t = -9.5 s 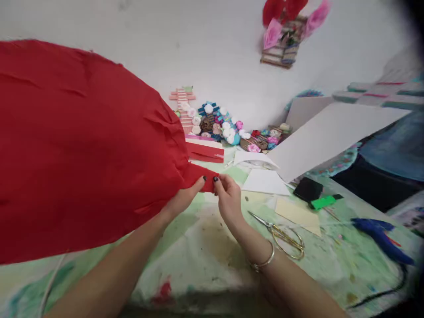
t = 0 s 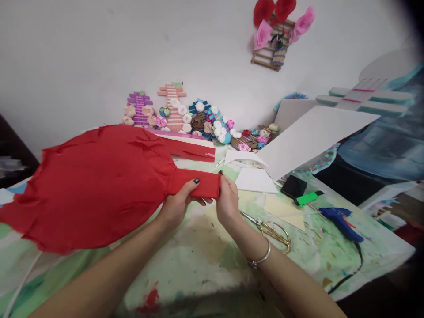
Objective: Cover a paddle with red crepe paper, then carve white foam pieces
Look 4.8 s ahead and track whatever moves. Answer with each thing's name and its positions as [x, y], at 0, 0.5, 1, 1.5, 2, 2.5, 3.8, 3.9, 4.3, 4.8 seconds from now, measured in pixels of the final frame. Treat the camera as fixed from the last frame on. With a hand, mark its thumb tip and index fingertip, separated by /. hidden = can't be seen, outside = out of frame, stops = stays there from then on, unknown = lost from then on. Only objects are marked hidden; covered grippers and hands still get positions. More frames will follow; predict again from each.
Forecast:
paddle covered in red crepe paper: [116, 184] [112, 188] [110, 187] [106, 189] [104, 189] [99, 193] [95, 190] [95, 192] [92, 190] [86, 198]
left hand: [200, 181]/[205, 189] [205, 185]/[210, 195] [203, 184]/[208, 196] [202, 183]/[207, 192] [200, 181]/[206, 190] [198, 180]/[205, 191] [204, 184]/[211, 199] [205, 185]/[211, 199] [202, 182]/[211, 195] [200, 181]/[210, 193]
right hand: [221, 174]/[215, 187] [225, 177]/[219, 191] [224, 177]/[219, 191] [219, 180]/[216, 192] [218, 182]/[211, 185] [215, 183]/[209, 185] [221, 179]/[217, 191] [220, 179]/[218, 193] [220, 180]/[215, 190] [217, 182]/[209, 187]

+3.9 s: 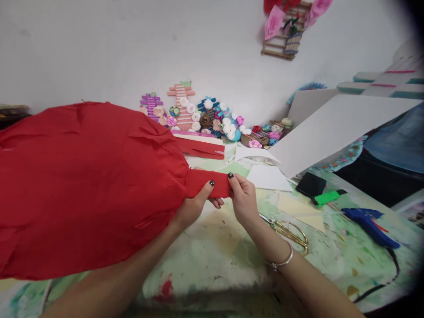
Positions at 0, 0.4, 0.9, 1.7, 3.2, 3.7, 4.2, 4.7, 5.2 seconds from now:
paddle covered in red crepe paper: [113, 185] [111, 184] [106, 191] [108, 186] [207, 162] [213, 166] [217, 168] stops
gold-handled scissors: [282, 230] [282, 230] [282, 230] [282, 230] [279, 228] [256, 223] [250, 216] stops
left hand: [215, 181]/[222, 194] [212, 178]/[222, 190] [211, 177]/[220, 188] [208, 174]/[216, 186] [208, 196]/[222, 191] [208, 199]/[218, 204] [211, 205]/[220, 212] [212, 207]/[220, 209] [211, 209]/[219, 210]
right hand: [231, 175]/[228, 189] [231, 175]/[225, 185] [227, 178]/[219, 182] [223, 180]/[216, 173] [291, 239]/[286, 232] [256, 231]/[254, 212] [250, 222]/[248, 205] [251, 221]/[248, 204] [250, 223]/[245, 203]

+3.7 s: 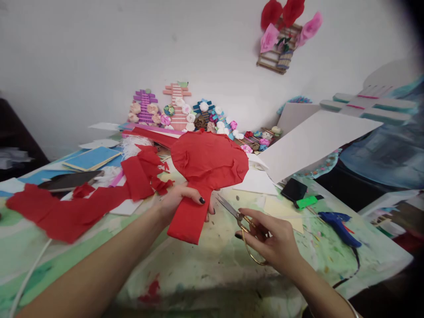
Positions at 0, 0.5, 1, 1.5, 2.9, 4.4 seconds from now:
paddle covered in red crepe paper: [207, 169] [210, 172] [211, 171] [212, 172] [213, 174] [216, 176]
gold-handled scissors: [244, 223] [240, 217] [241, 215] [239, 216] [234, 214] [234, 215]
left hand: [200, 201]/[209, 206] [203, 206]/[211, 213] [204, 208]/[212, 210] [203, 210]/[210, 211] [204, 212]/[212, 212] [204, 214]/[214, 213]
right hand: [243, 231]/[242, 214] [238, 223]/[237, 207] [239, 222]/[237, 206] [238, 224]/[235, 205] [234, 222]/[231, 206] [234, 221]/[228, 206]

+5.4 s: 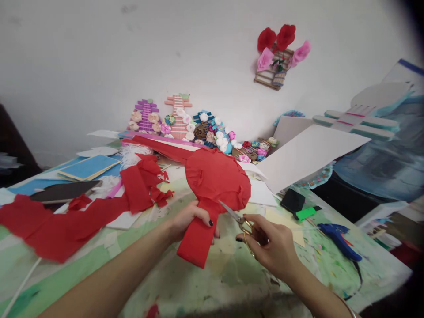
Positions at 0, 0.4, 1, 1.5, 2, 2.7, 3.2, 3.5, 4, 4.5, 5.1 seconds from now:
paddle covered in red crepe paper: [215, 187] [192, 167] [197, 166] [195, 158] [215, 161] [215, 164] [218, 166] [217, 165] [215, 166] [227, 161] [226, 162]
gold-handled scissors: [244, 225] [247, 224] [269, 233] stops
left hand: [210, 224]/[217, 221] [212, 205]/[211, 198] [213, 212]/[213, 200] [208, 205]/[203, 196] [202, 193]/[187, 175] [200, 187]/[197, 193] [206, 195]/[203, 188] [205, 194]/[204, 195] [203, 193]/[203, 196] [172, 178]/[174, 182] [211, 204]/[222, 204]
right hand: [244, 234]/[245, 221] [253, 229]/[251, 217] [208, 194]/[208, 196] [252, 179]/[250, 183] [228, 184]/[227, 178] [231, 185]/[232, 178] [231, 184]/[233, 180] [230, 185]/[232, 180] [230, 185]/[230, 180] [240, 181]/[243, 177] [235, 184]/[237, 180]

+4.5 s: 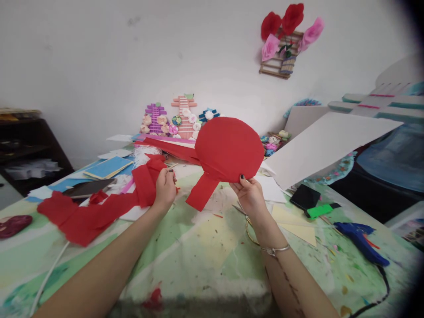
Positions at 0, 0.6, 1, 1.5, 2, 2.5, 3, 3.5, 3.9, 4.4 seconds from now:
paddle covered in red crepe paper: [226, 155] [224, 156] [224, 145] [159, 150] [160, 146] [159, 145] [163, 144] [176, 143] stops
gold-handled scissors: [250, 223] [250, 223] [250, 223] [247, 223] [247, 218] [246, 219] [248, 221] [226, 226] [224, 221] [225, 220]
left hand: [174, 174]/[176, 178] [208, 198]/[219, 198] [204, 197]/[207, 195] [201, 186]/[197, 184] [204, 189]/[203, 186] [202, 188]/[203, 185] [203, 189]/[203, 187] [208, 197]/[210, 194] stops
right hand: [240, 176]/[243, 172] [235, 179]/[237, 175] [237, 176]/[233, 179] [250, 219]/[249, 214] [252, 220]/[253, 212] [255, 225]/[250, 211] [247, 229]/[248, 210] [222, 243]/[228, 212] [225, 234]/[230, 207] [229, 230]/[230, 207]

